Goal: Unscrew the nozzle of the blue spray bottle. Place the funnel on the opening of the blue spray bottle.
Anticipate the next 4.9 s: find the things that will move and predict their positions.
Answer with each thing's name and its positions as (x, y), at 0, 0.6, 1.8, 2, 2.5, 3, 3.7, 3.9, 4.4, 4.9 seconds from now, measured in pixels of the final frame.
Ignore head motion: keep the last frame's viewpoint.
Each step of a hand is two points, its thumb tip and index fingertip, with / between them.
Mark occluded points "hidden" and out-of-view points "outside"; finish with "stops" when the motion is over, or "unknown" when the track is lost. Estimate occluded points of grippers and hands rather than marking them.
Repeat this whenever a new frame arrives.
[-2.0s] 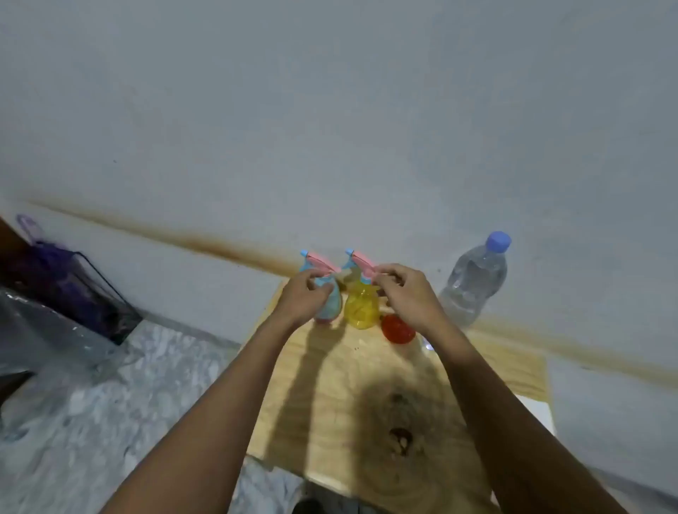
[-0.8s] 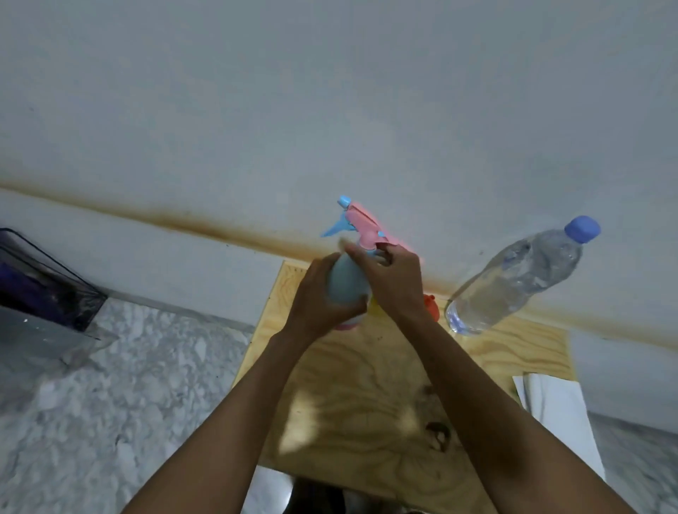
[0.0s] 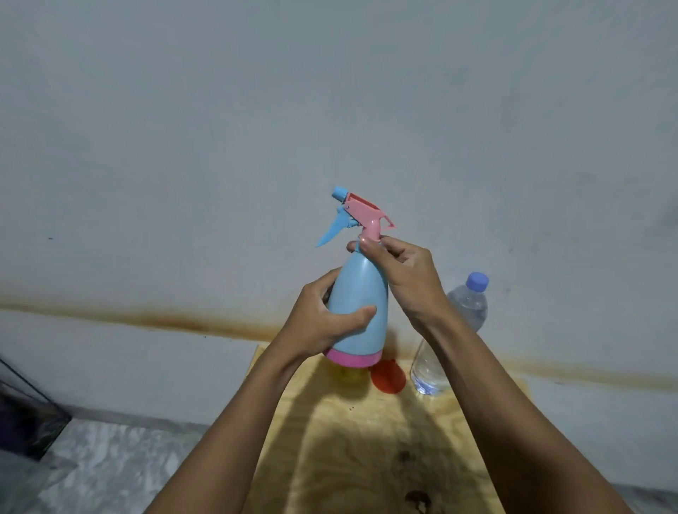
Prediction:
blue spray bottle body: (358, 306) (348, 295) (338, 304) (337, 307) (342, 313) (334, 339) (322, 387) (324, 398) (336, 422) (345, 433)
pink and blue spray nozzle: (361, 212) (376, 215) (345, 224) (359, 231) (394, 221) (464, 170) (368, 389) (364, 399) (365, 405) (366, 408)
left hand: (373, 307)/(363, 278) (374, 302)/(352, 261) (372, 314)/(339, 271) (369, 315)/(339, 268) (367, 324)/(340, 278) (355, 350)/(331, 308) (344, 402)/(317, 365) (346, 415)/(320, 377) (360, 436)/(328, 404) (364, 440)/(333, 416)
right hand: (361, 240)/(355, 250) (360, 239)/(361, 240) (337, 250)/(355, 246) (349, 254)/(359, 246) (368, 238)/(370, 240) (427, 192)/(429, 188) (360, 409)/(374, 406) (362, 411)/(376, 413) (366, 418)/(380, 415) (386, 370)/(398, 357)

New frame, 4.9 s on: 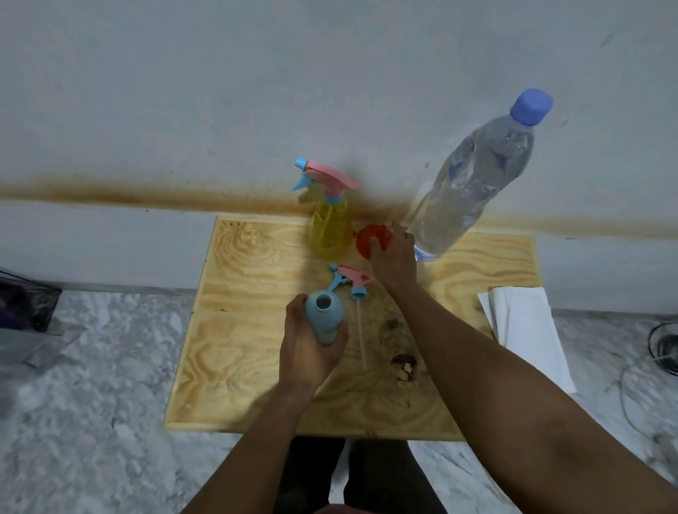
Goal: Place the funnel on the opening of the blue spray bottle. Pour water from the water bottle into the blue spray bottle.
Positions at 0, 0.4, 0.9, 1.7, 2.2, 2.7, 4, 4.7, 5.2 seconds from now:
red funnel: (372, 241) (368, 242) (386, 260) (312, 273) (328, 295) stops
clear plastic water bottle: (471, 183) (471, 183) (471, 183) (471, 183) (471, 183) (471, 183) (474, 227) (489, 283) (492, 283)
blue bottle cap: (531, 107) (531, 107) (531, 107) (531, 107) (531, 107) (531, 107) (563, 162) (592, 228) (598, 227)
left hand: (348, 321)/(312, 298) (348, 322)/(312, 300) (356, 325)/(310, 300) (286, 278)/(299, 283) (289, 279)/(288, 297) (300, 278)/(301, 293) (524, 237)/(496, 191) (561, 280)/(524, 222) (562, 273)/(537, 216)
right hand: (375, 239)/(390, 223) (380, 234)/(381, 226) (407, 252)/(403, 250) (366, 258)/(348, 255) (357, 264)/(350, 257) (359, 272)/(352, 263) (542, 174)/(550, 157) (547, 231)/(573, 209) (560, 237)/(543, 204)

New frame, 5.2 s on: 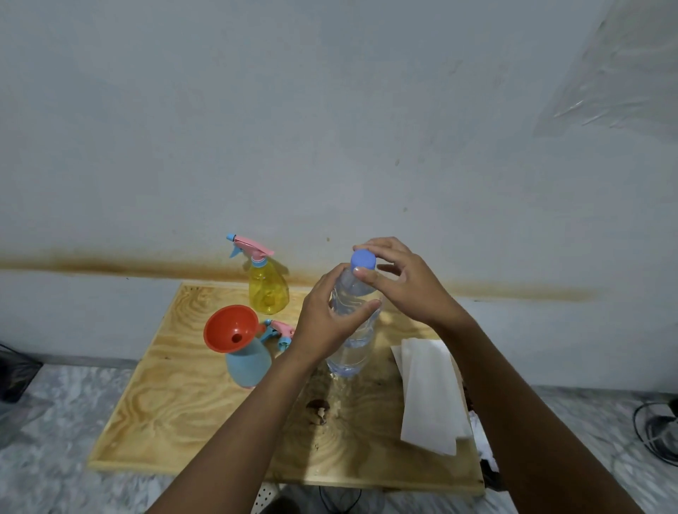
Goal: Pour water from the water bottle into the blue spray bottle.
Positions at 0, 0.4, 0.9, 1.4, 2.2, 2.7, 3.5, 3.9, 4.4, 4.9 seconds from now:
clear plastic water bottle: (352, 316) (352, 316) (353, 317) (354, 317) (357, 318) (357, 318) (356, 312) (349, 303) (310, 334) (306, 386)
blue bottle cap: (363, 261) (363, 258) (363, 259) (365, 255) (371, 394) (373, 399) (373, 399) (373, 399) hidden hidden
left hand: (376, 299)/(358, 262) (377, 298)/(359, 261) (377, 300)/(361, 264) (377, 301)/(360, 265) (379, 303)/(353, 266) (380, 303)/(356, 266) (342, 286)/(334, 261) (247, 325)/(211, 290) (249, 344)/(219, 310) (248, 344)/(220, 309)
right hand: (354, 270)/(350, 252) (353, 265)/(361, 249) (356, 264)/(358, 255) (354, 267)/(350, 247) (366, 391)/(368, 386) (359, 336)/(394, 295) (335, 313)/(372, 275) (330, 291)/(365, 249) (292, 307)/(309, 256) (276, 352)/(282, 305)

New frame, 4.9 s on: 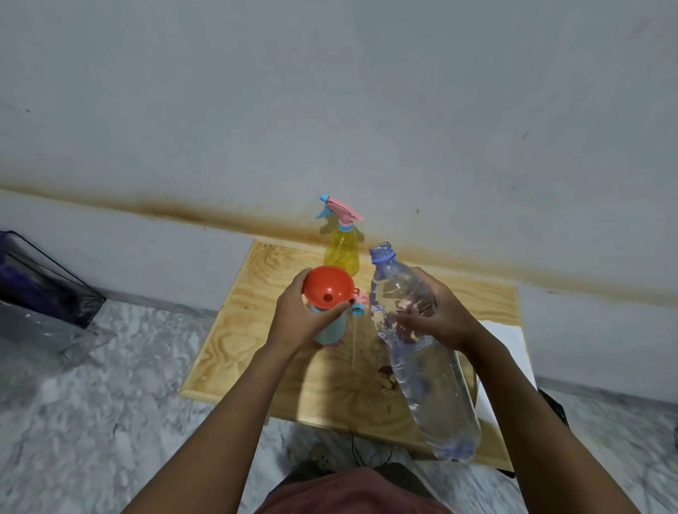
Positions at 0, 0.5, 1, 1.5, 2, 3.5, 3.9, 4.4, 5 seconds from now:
clear plastic water bottle: (420, 352) (418, 364) (417, 366) (415, 369) (418, 373) (418, 372) (417, 372) (415, 365) (431, 273)
right hand: (389, 316)/(392, 271) (379, 322)/(374, 296) (378, 326)/(370, 300) (375, 329)/(366, 303) (374, 331)/(366, 300) (373, 332)/(366, 306) (372, 334)/(366, 307) (374, 327)/(369, 293) (417, 256)/(453, 221)

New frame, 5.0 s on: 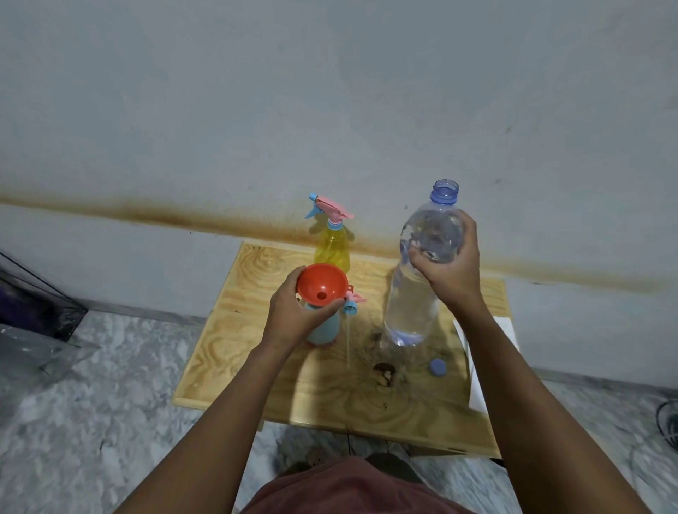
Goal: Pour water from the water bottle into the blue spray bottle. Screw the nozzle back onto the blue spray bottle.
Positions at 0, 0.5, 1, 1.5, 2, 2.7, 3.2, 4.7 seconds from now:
pink and blue spray nozzle: (353, 301) (353, 301) (353, 301) (353, 301) (353, 301) (353, 301) (353, 301) (367, 235)
red funnel: (322, 285) (323, 284) (323, 284) (322, 286) (324, 285) (381, 327) (383, 329) (382, 334)
clear plastic water bottle: (423, 267) (430, 257) (432, 258) (436, 251) stops
left hand: (342, 301)/(312, 269) (343, 302)/(308, 267) (345, 303)/(311, 266) (343, 305)/(306, 267) (338, 317)/(320, 285) (327, 306)/(321, 291) (327, 307)/(321, 291) (334, 331)/(322, 299)
right hand: (409, 250)/(442, 215) (417, 242)/(461, 218) (412, 245)/(470, 230) (342, 280)/(343, 291) (351, 287)/(343, 293) (395, 330)/(399, 330) (390, 356)/(394, 355) (361, 253)/(361, 247)

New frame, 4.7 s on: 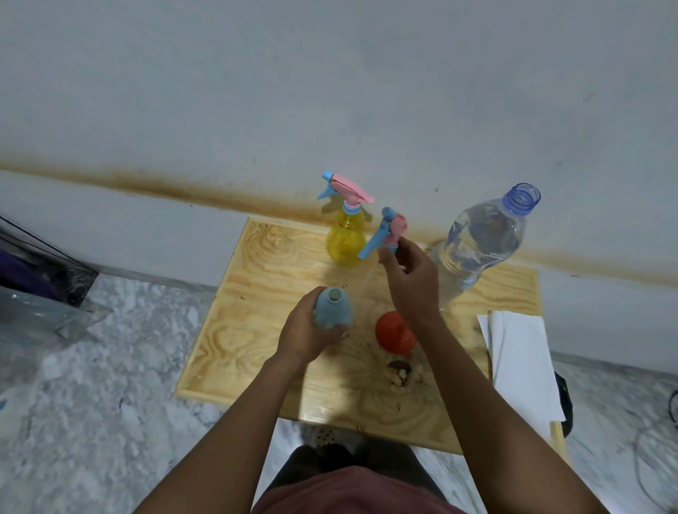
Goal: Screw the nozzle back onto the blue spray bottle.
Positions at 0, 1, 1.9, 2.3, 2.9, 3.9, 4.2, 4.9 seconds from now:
blue spray bottle body: (333, 311) (332, 310) (341, 278) (349, 268) (355, 267) (357, 268) (357, 269) (348, 266)
pink and blue spray nozzle: (391, 229) (333, 275) (339, 209) (351, 189) (394, 174) (378, 179) (369, 166) (348, 168)
left hand: (347, 329)/(335, 294) (347, 328)/(335, 306) (363, 287)/(347, 251) (372, 279)/(355, 238) (389, 276)/(370, 221) (382, 274)/(374, 224) (379, 280)/(372, 228) (376, 282)/(356, 224)
right hand: (382, 249)/(383, 240) (335, 292)/(336, 274) (334, 238)/(352, 224) (362, 207)/(348, 217) (348, 217)/(366, 204) (363, 203)/(352, 195) (364, 201)/(350, 196) (347, 200)/(352, 218)

